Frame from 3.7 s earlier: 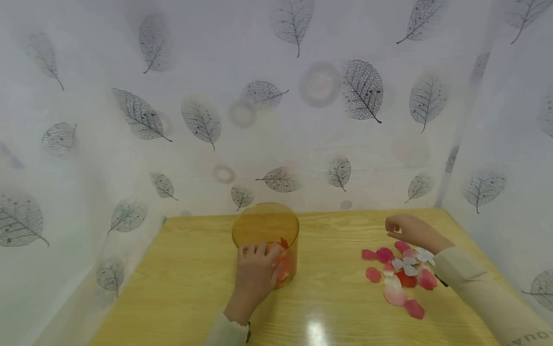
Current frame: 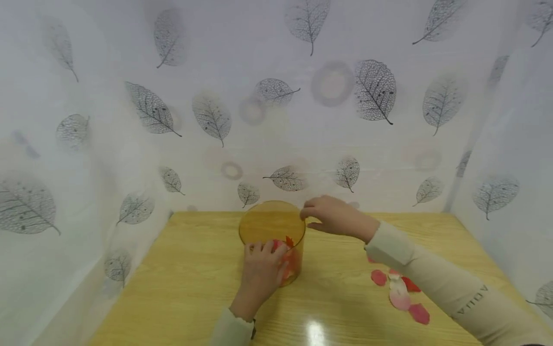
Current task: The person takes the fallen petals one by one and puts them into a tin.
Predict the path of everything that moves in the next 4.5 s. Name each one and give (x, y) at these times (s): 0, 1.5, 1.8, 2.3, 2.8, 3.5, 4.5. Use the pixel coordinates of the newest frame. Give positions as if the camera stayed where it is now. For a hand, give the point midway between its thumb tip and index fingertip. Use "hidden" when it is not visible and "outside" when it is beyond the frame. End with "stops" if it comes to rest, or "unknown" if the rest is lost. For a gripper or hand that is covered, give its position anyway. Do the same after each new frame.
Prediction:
coral pink petal: (378, 278) (380, 280) (381, 277) (325, 221) (298, 219) hidden hidden
right hand: (305, 226) (380, 281) (380, 278) (323, 227) (295, 224) (305, 223) (371, 257)

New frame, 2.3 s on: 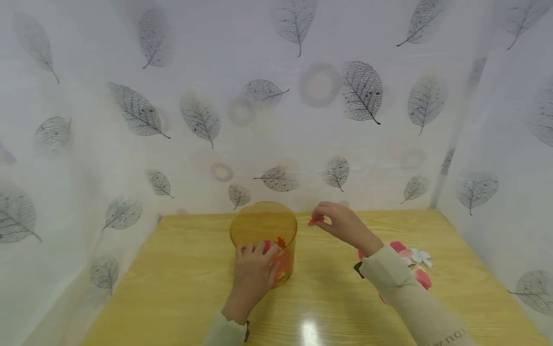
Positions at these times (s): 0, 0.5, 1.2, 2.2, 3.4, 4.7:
coral pink petal: (315, 220) (289, 219) hidden hidden hidden hidden
small magenta petal: (361, 255) hidden hidden (363, 253) (364, 241) (273, 226)
right hand: (313, 226) (286, 224) (296, 223) (362, 254) (362, 247) (268, 234)

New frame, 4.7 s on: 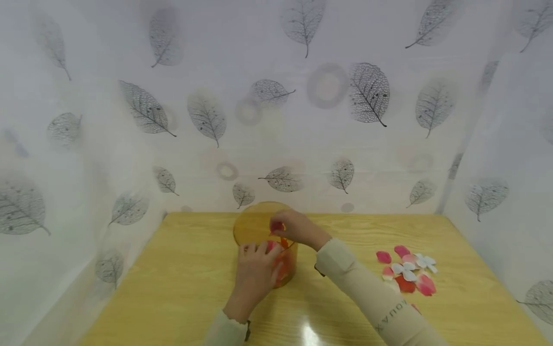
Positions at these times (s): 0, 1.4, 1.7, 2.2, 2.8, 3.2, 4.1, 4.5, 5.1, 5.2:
large pale pink petal: (393, 299) (393, 299) (393, 299) (393, 299) (390, 297) (391, 297) (386, 280) (345, 220) (280, 208) (273, 214)
right hand: (271, 234) (335, 244) (379, 272) (392, 291) (392, 294) (390, 292) (383, 276) (344, 222) (275, 210) (271, 214)

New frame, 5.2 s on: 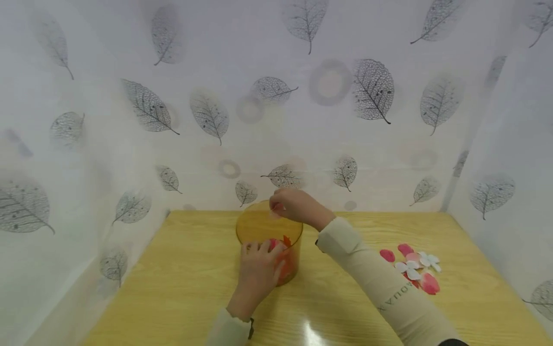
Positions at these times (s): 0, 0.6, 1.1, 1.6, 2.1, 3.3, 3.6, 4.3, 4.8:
dark pink petal: (405, 249) (405, 249) (405, 249) (405, 249) (405, 249) (394, 237) (390, 236) (305, 208) (284, 219)
right hand: (273, 212) (275, 219) (325, 223) (393, 239) (406, 248) (397, 245) (392, 241) (308, 212) (285, 218)

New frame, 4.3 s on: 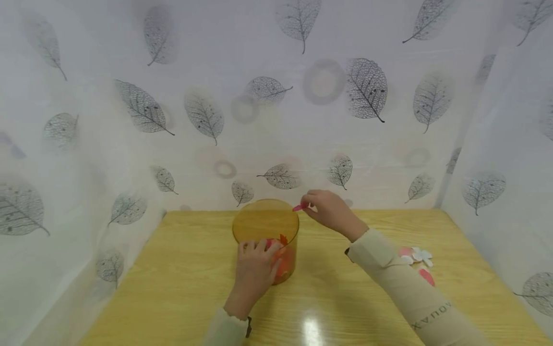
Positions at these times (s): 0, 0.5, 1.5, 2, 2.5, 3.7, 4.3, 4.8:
dark pink petal: (300, 207) (279, 218) hidden hidden hidden hidden hidden hidden
magenta petal: (382, 252) (382, 252) (382, 251) (382, 251) (383, 250) (328, 204) (272, 242) (272, 242)
right hand: (304, 210) (281, 217) (360, 241) (381, 254) (380, 254) (322, 209) (280, 219) (302, 224)

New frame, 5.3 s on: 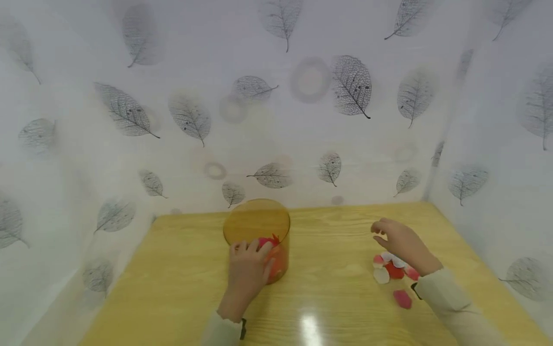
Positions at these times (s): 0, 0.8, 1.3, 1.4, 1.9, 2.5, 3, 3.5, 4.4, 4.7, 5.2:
white four-petal flower: (410, 248) (409, 247) (410, 245) (411, 244) (412, 227) (303, 204) hidden hidden (270, 256) stops
light pink petal: (397, 245) (397, 245) (397, 245) (397, 245) (397, 245) (397, 245) (397, 245) (397, 245) (400, 244) (399, 244) (394, 231)
right hand: (374, 238) (409, 252) (414, 249) (415, 247) (411, 229) (302, 210) (260, 236) (297, 222) (402, 244) (403, 247) (395, 233)

